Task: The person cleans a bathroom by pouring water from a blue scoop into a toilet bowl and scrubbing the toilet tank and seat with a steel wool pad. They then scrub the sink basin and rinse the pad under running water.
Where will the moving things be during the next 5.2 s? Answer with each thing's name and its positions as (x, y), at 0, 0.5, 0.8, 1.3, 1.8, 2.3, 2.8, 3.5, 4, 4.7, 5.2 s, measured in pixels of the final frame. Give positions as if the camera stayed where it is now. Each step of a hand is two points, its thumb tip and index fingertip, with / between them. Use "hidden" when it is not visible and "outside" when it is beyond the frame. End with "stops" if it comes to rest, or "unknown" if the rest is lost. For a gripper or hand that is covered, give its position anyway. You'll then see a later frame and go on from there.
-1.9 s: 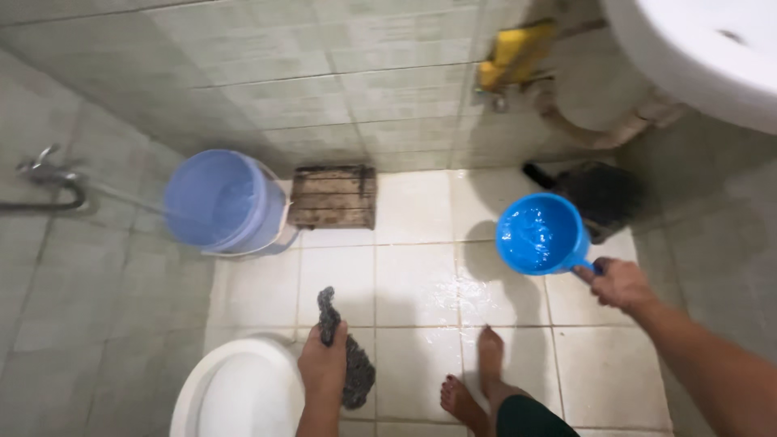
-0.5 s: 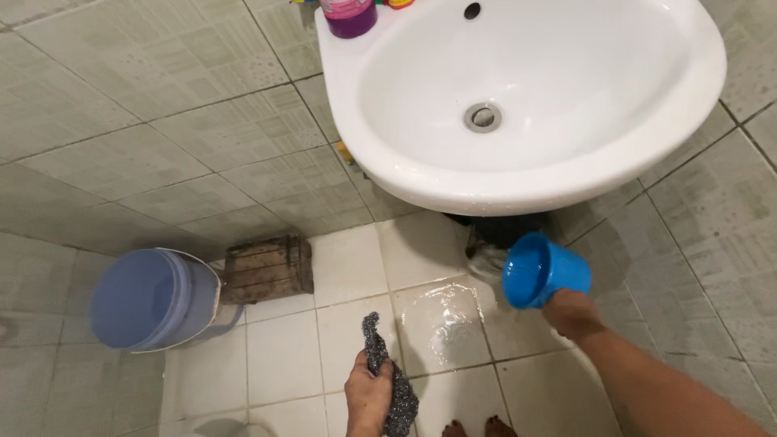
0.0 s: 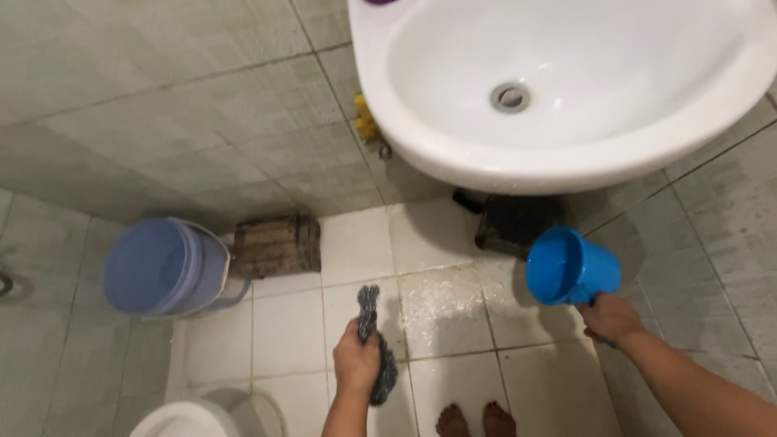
blue plastic water scoop: (572, 268) (485, 317) (425, 314) (299, 283) (173, 293) (109, 247) (126, 251) (121, 283) (49, 282) (58, 303) (130, 339)
gray steel wool pad: (375, 344) (395, 346) (370, 354) (270, 367) (164, 412) (143, 394) (145, 362) (148, 362) (130, 358) (131, 374) (189, 410)
left hand: (373, 335)/(366, 323) (397, 333)/(386, 324) (376, 342)/(364, 334) (272, 363)/(263, 353) (164, 401)/(159, 397) (144, 389)/(137, 393) (145, 356)/(142, 362) (143, 354)/(142, 362) (127, 350)/(125, 358) (117, 363)/(120, 367) (169, 392)/(168, 394)
right hand: (579, 304)/(587, 321) (520, 375)/(520, 364) (469, 374)/(464, 362) (328, 324)/(340, 318) (203, 320)/(219, 308) (142, 271)/(151, 251) (156, 250)/(162, 248) (135, 263)/(161, 261) (77, 267)/(101, 251) (103, 293)/(134, 297) (192, 335)/(217, 350)

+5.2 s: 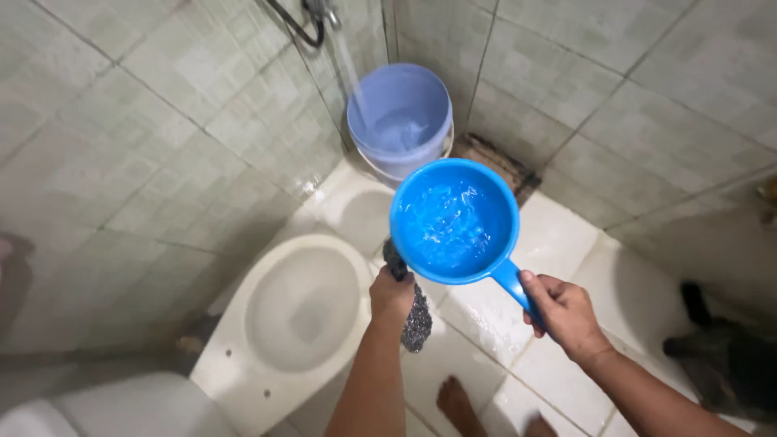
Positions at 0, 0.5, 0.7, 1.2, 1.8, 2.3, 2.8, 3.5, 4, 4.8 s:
blue plastic water scoop: (455, 222) (591, 405) outside outside outside outside outside outside (576, 398) outside
gray steel wool pad: (412, 303) (448, 381) (490, 428) outside outside outside outside outside outside (654, 277)
left hand: (411, 276)/(400, 273) (453, 361)/(441, 350) (496, 413)/(482, 400) outside outside outside outside/(407, 423) outside/(416, 421) (447, 424)/(432, 413) (671, 228)/(646, 218)
right hand: (526, 276)/(518, 301) outside outside outside outside outside outside outside outside outside

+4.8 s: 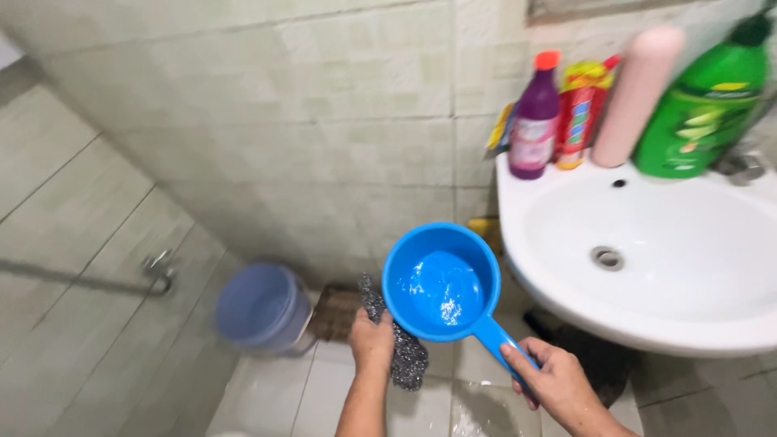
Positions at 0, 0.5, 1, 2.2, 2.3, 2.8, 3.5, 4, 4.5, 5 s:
blue plastic water scoop: (442, 283) (465, 239) (377, 278) (261, 303) (268, 301) (279, 292) (274, 301) stops
gray steel wool pad: (401, 345) (420, 292) (349, 381) (212, 331) (213, 329) (221, 337) (231, 368) (207, 358) (191, 341) (203, 368)
left hand: (388, 311)/(379, 309) (395, 238)/(393, 253) (335, 348)/(330, 361) (211, 320)/(210, 329) (212, 322)/(208, 332) (223, 334)/(214, 342) (240, 371)/(230, 375) (210, 353)/(194, 365) (184, 331)/(174, 336) (199, 352)/(188, 353)
right hand: (501, 346)/(510, 370) (531, 293)/(526, 319) (406, 299)/(415, 326) (247, 291)/(264, 300) (253, 287)/(267, 297) (260, 279)/(272, 285) (253, 283)/(260, 290) (223, 305)/(228, 308) (221, 296)/(227, 300) (235, 307)/(241, 311)

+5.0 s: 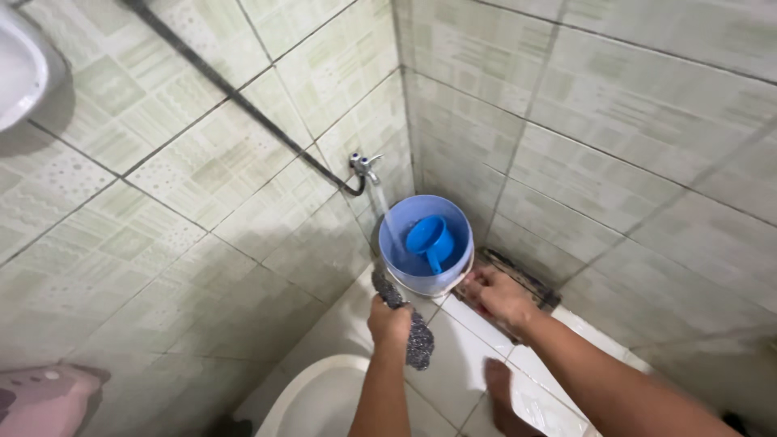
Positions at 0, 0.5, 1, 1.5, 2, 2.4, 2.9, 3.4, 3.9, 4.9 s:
gray steel wool pad: (408, 323) (520, 330) outside outside outside outside outside outside outside outside
left hand: (411, 306)/(395, 296) (525, 321)/(508, 301) outside outside outside outside outside outside outside outside
right hand: (466, 281)/(467, 286) (563, 315)/(562, 307) outside outside outside outside outside outside outside outside

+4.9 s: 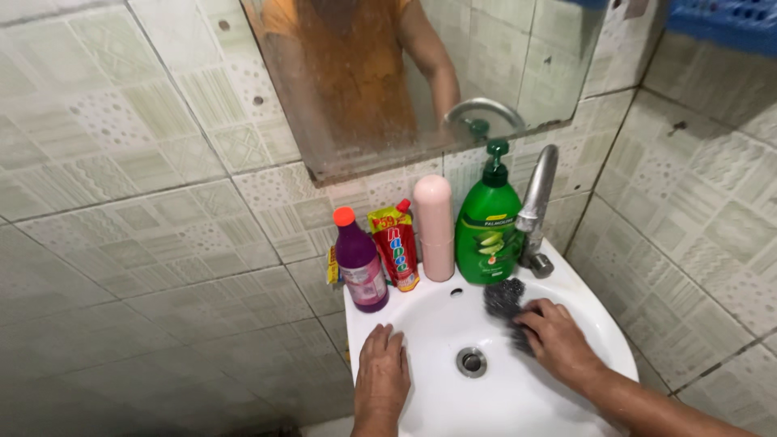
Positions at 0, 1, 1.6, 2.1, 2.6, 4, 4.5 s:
gray steel wool pad: (509, 310) (413, 359) (366, 332) (505, 366) (451, 331) (540, 384) (548, 321)
left hand: (401, 350)/(398, 335) (376, 337)/(377, 322) (365, 344)/(363, 336) (400, 357)/(404, 361) (393, 355)/(396, 353) (427, 372)/(424, 376) (441, 380)/(438, 400)
right hand: (526, 333)/(517, 319) (406, 396)/(411, 365) (379, 409)/(362, 368) (517, 418)/(515, 398) (464, 369)/(454, 339) (557, 414)/(560, 415) (572, 358)/(568, 343)

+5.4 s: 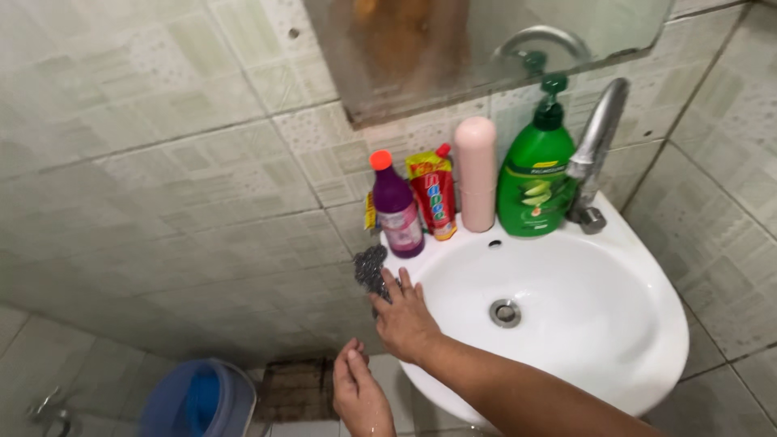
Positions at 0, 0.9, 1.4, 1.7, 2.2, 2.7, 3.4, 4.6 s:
gray steel wool pad: (373, 272) (568, 285) (533, 302) (435, 315) (564, 352) (441, 360) (373, 325) (627, 237)
left hand: (352, 351)/(352, 339) (485, 334)/(480, 349) (475, 335)/(471, 339) (465, 333)/(449, 311) (469, 359)/(459, 343) (408, 371)/(410, 354) outside/(356, 436) (473, 335)/(464, 339)
right hand: (379, 320)/(373, 294) (592, 322)/(584, 303) (547, 343)/(544, 323) (455, 377)/(443, 364) (587, 363)/(585, 370) (469, 409)/(436, 377) (389, 348)/(388, 336) (619, 281)/(617, 246)

